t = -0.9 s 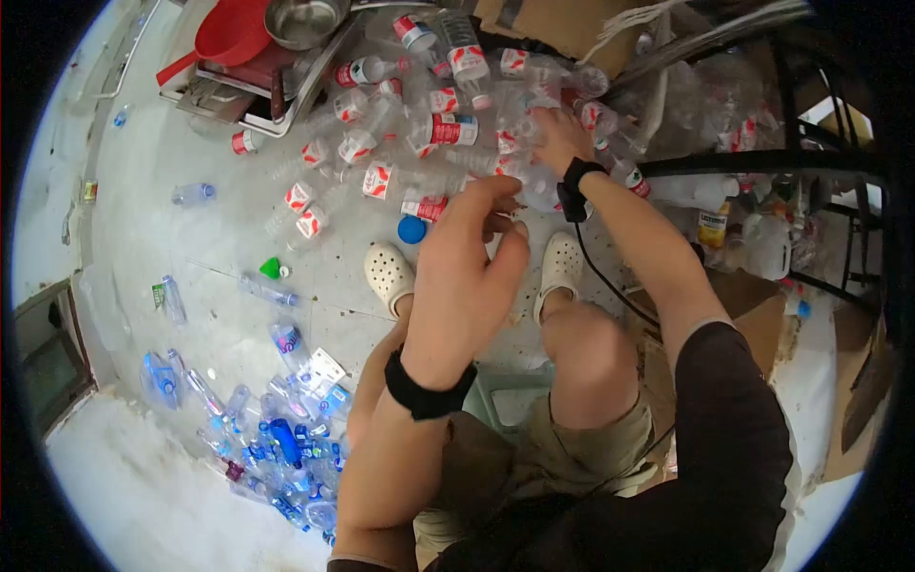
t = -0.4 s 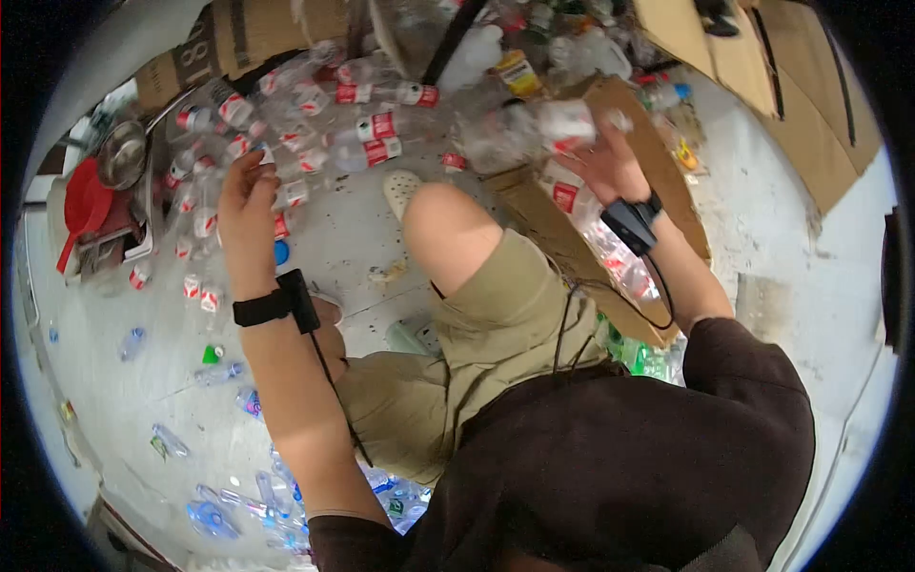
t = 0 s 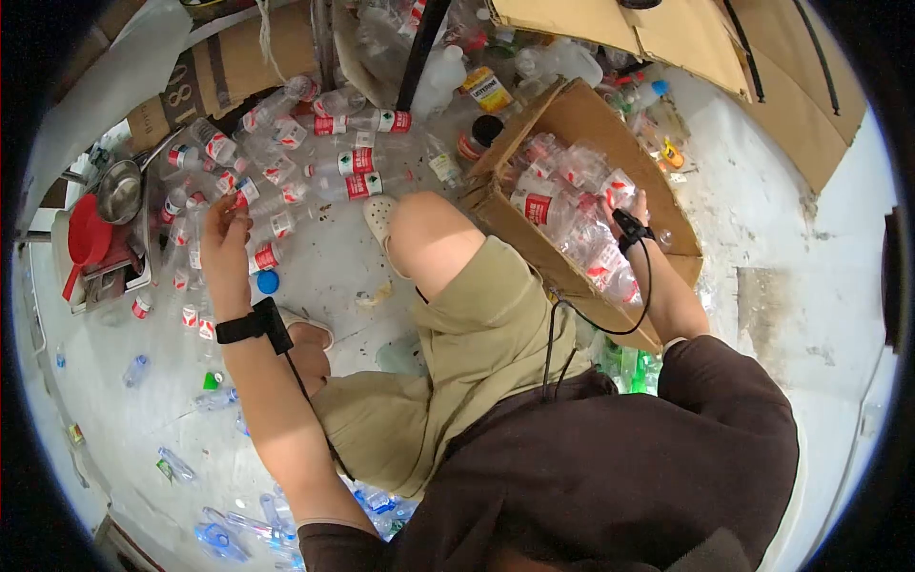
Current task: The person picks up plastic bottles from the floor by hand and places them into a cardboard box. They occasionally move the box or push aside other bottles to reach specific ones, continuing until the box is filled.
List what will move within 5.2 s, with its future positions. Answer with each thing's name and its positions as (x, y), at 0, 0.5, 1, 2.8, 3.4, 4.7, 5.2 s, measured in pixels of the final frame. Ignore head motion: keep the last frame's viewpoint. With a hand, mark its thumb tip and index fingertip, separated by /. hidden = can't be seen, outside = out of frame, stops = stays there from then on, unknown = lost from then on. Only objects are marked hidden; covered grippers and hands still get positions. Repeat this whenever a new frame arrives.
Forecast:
large clear bottle with red label: (590, 173) (574, 155) hidden (575, 148) stops
clear bottle with red label: (352, 186) (352, 186) (352, 186) (566, 173) hidden (540, 157) hidden
clear bottle with red label: (346, 163) (346, 163) (346, 163) (346, 163) (342, 172) (570, 181) (538, 166)
left hand: (240, 213)/(237, 198) (238, 218)/(234, 200) (225, 222)/(220, 205) (234, 222)/(230, 205) (213, 230)/(209, 214) (245, 222)/(241, 203) (208, 229)/(204, 215)
right hand: (642, 186)/(619, 185) (598, 160)/(577, 163) (351, 165)/(352, 169) (594, 178)/(586, 184) (354, 168)/(361, 166) (584, 206)/(591, 172) (533, 173)/(532, 140)

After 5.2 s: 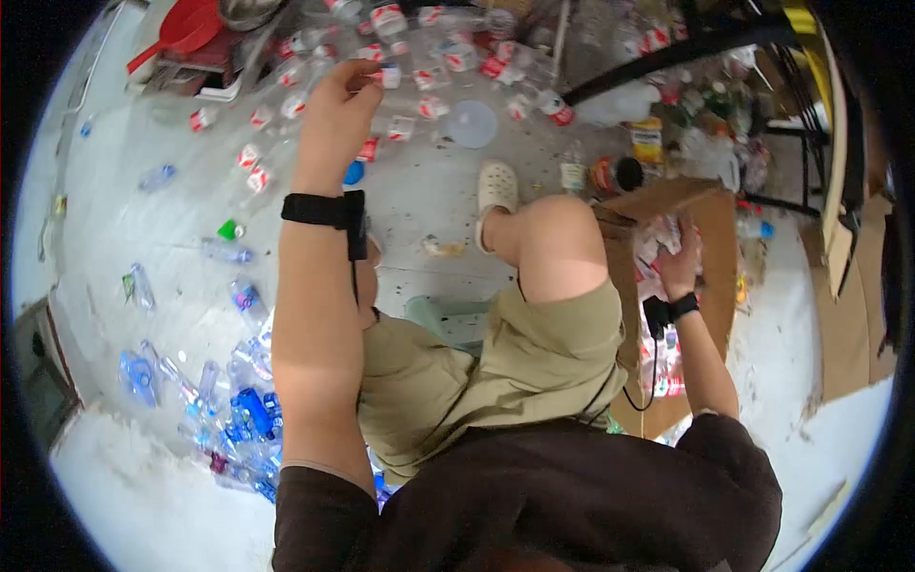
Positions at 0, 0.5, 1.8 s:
clear bottle with red label: (662, 239) hidden (659, 258)
small clear bottle with red-white label: (426, 79) (426, 79) (686, 393)
left hand: (375, 89)/(374, 71) (327, 88)/(326, 71) (381, 138)/(380, 120)
right hand: (661, 245)/(678, 218) (439, 108)/(456, 100) (663, 374)/(674, 365)

